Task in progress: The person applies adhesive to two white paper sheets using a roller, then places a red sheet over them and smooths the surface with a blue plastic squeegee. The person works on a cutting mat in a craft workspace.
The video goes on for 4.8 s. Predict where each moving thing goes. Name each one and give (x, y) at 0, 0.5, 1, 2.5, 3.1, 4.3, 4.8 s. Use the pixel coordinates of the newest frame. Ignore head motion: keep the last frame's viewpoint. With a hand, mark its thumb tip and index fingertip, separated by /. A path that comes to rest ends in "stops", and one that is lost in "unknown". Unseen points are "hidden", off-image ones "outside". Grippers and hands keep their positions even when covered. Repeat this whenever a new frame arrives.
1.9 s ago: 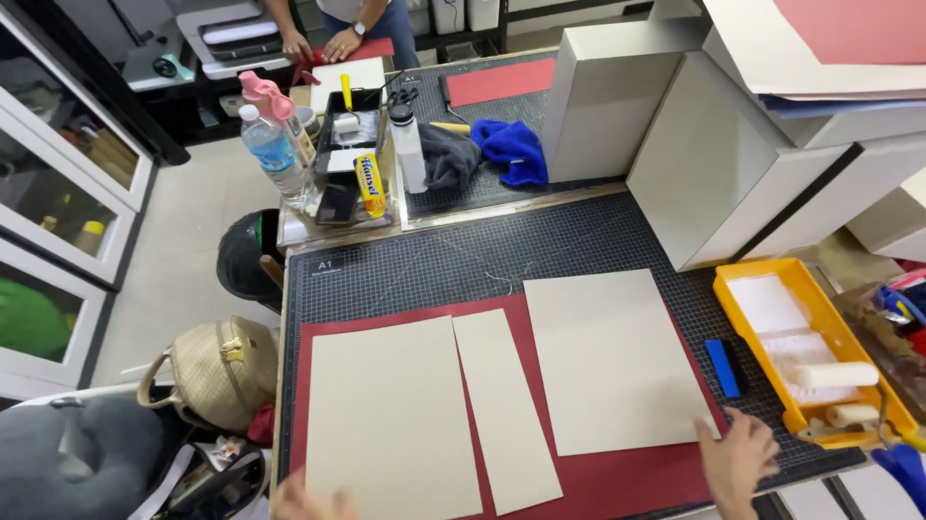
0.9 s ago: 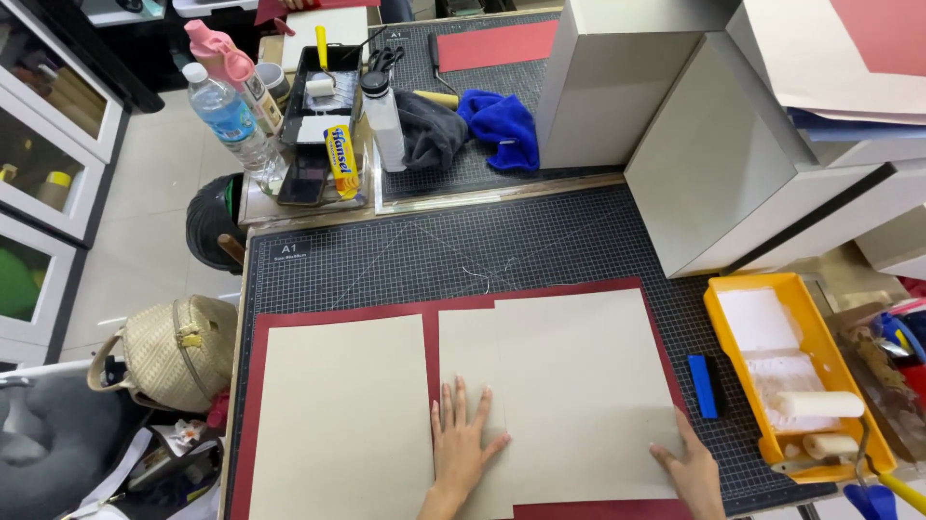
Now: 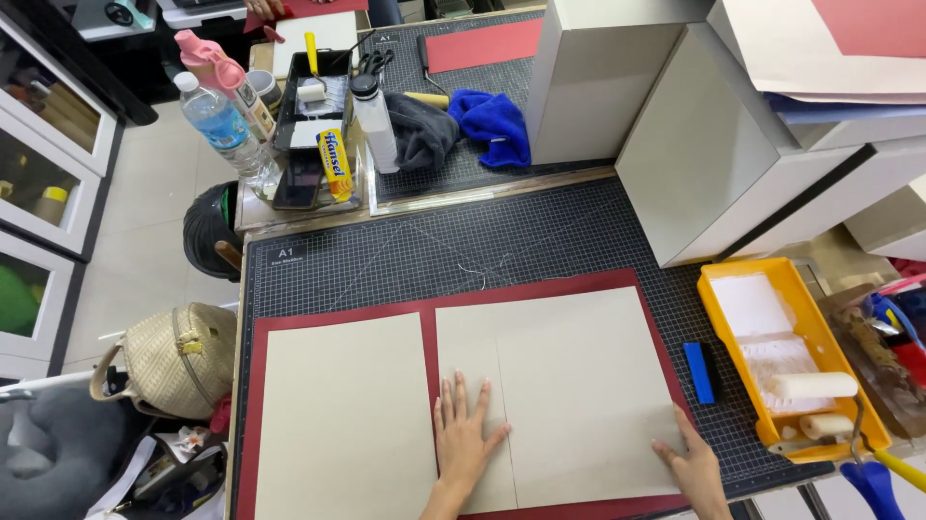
narrow off-white board strip: (472, 404) (472, 405) (471, 405) (485, 378) (528, 373) stops
blue-handled glue roller: (862, 475) (862, 475) (862, 475) (862, 475) (820, 384) (864, 409) (853, 411)
left hand: (510, 424)/(486, 381) (510, 424)/(485, 381) (511, 423)/(486, 381) (504, 419)/(482, 376) (807, 469)/(802, 438) (795, 459)/(795, 433) (789, 462)/(788, 433)
right hand: (655, 440)/(675, 409) (655, 440)/(674, 407) (655, 439)/(674, 406) (859, 489)/(903, 459) (859, 420)/(845, 380) outside/(889, 403) outside/(875, 399)

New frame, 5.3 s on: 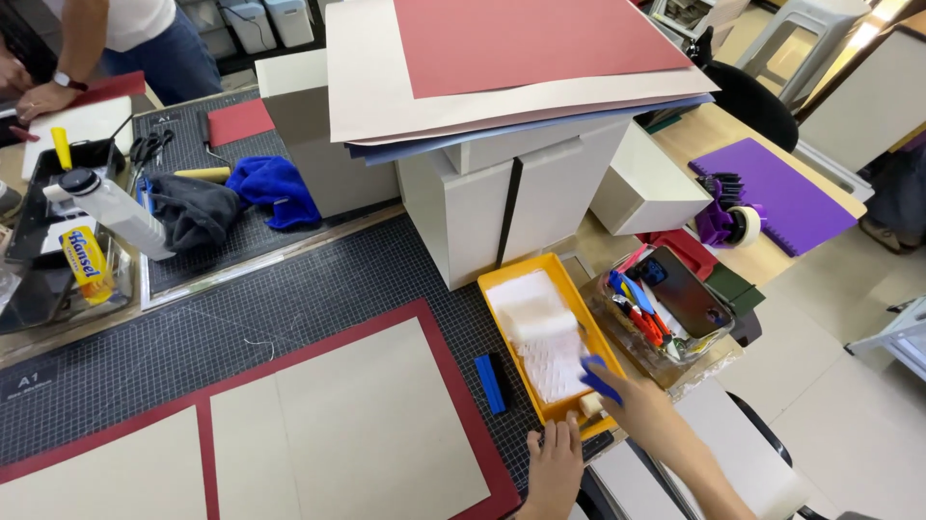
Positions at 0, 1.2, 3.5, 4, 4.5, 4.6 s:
blue-handled glue roller: (596, 373) (606, 384) (411, 487) (366, 512) (325, 505) (290, 441)
right hand: (606, 403)/(587, 366) (613, 405)/(597, 370) outside/(404, 480) outside/(357, 503) outside/(320, 494) (296, 485)/(292, 446)

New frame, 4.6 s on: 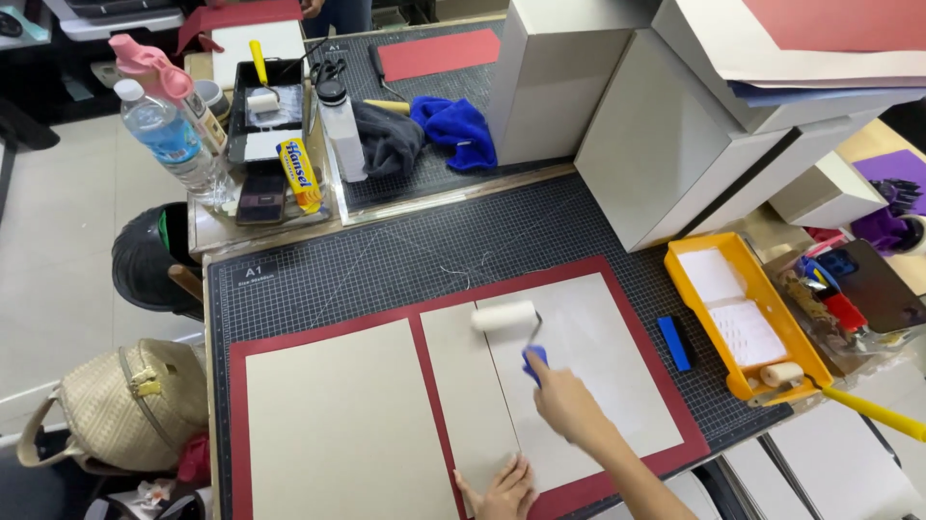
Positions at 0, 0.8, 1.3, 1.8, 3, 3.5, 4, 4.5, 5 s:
blue-handled glue roller: (535, 360) (509, 371) (489, 347) (484, 389) outside outside outside outside outside
left hand: (537, 487)/(536, 466) (539, 488)/(537, 471) (538, 489)/(536, 463) (537, 491)/(535, 473) (476, 378)/(506, 361) (486, 381)/(498, 381) stops
right hand: (549, 398)/(532, 365) (523, 408)/(503, 369) (498, 381)/(482, 344) (483, 399)/(482, 424) outside outside outside outside outside

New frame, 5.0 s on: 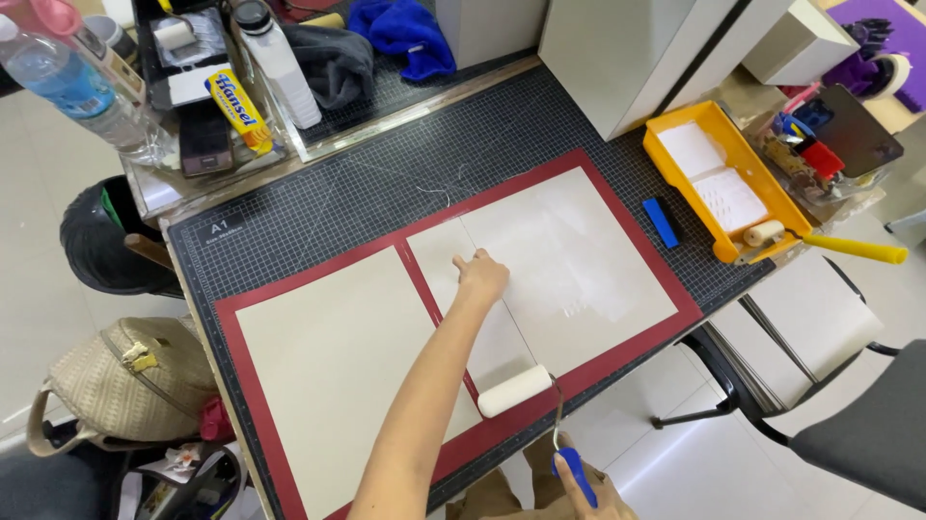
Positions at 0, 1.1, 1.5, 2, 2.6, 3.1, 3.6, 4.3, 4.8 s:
blue-handled glue roller: (569, 462) (493, 288) (481, 297) (503, 341) (595, 380) (515, 221) (647, 358) (570, 210) (663, 340)
left hand: (482, 285)/(490, 287) (490, 384)/(491, 355) (489, 382)/(490, 354) (452, 365)/(457, 326) (451, 328)/(464, 301) (531, 377)/(530, 348) (517, 386)/(529, 349) (522, 377)/(529, 348) (534, 382)/(529, 348)
right hand: (554, 504)/(550, 445) (503, 315)/(481, 281) (493, 320)/(469, 287) (513, 379)/(493, 334) (606, 412)/(584, 369) (529, 241)/(504, 213) (652, 392)/(634, 350) (591, 231)/(558, 209) (673, 365)/(648, 327)

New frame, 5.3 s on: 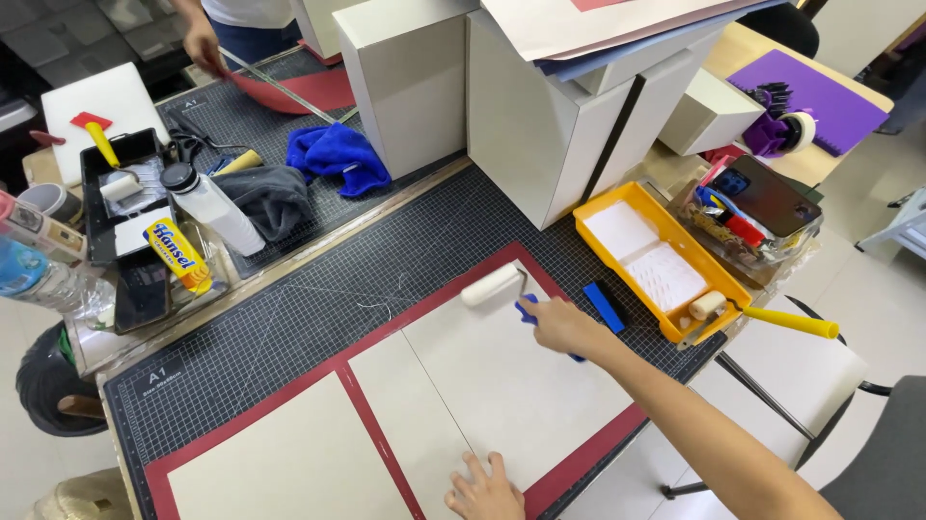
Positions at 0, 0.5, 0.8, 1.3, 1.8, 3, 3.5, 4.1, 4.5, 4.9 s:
blue-handled glue roller: (528, 306) (532, 313) (657, 441) (549, 291) (571, 329) (769, 286) (709, 313) (507, 462) (600, 399) (608, 400)
left hand: (506, 488)/(491, 459) (498, 482)/(491, 459) (497, 485)/(492, 459) (495, 478)/(491, 459) (495, 483)/(492, 461) (494, 496)/(483, 463) (453, 423)/(464, 391) (463, 379)/(445, 383) (471, 374)/(451, 389) (469, 383)/(452, 393)
right hand: (547, 326)/(518, 299) (548, 341)/(529, 310) (665, 469)/(639, 427) (558, 311)/(540, 285) (586, 355)/(564, 319) (780, 291)/(754, 276) (750, 323)/(701, 308) (549, 451)/(510, 470) (638, 395)/(594, 414) (647, 393)/(601, 413)

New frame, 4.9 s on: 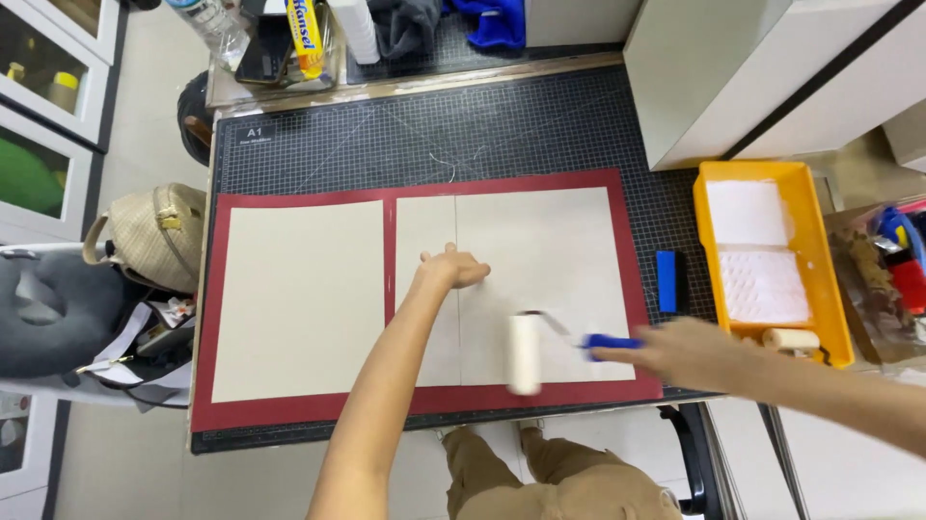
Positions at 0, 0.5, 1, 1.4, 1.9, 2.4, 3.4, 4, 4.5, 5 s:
blue-handled glue roller: (600, 347) (561, 342) (640, 336) (632, 337) (628, 365) (638, 460) (642, 442) (612, 202) (649, 454) (552, 200)
left hand: (484, 266)/(468, 270) (490, 268)/(474, 273) (487, 270)/(476, 268) (490, 270)/(479, 270) (464, 278)/(485, 275) (464, 281)/(485, 276) (464, 285)/(477, 285) (471, 291)/(477, 282) stops
right hand: (644, 362)/(585, 353) (603, 355)/(554, 349) (688, 355)/(635, 341) (668, 359)/(627, 338) (617, 403)/(627, 361) (620, 490)/(635, 446) (628, 475)/(638, 429) (603, 227)/(603, 199) (646, 487)/(642, 440) (549, 214)/(549, 195)

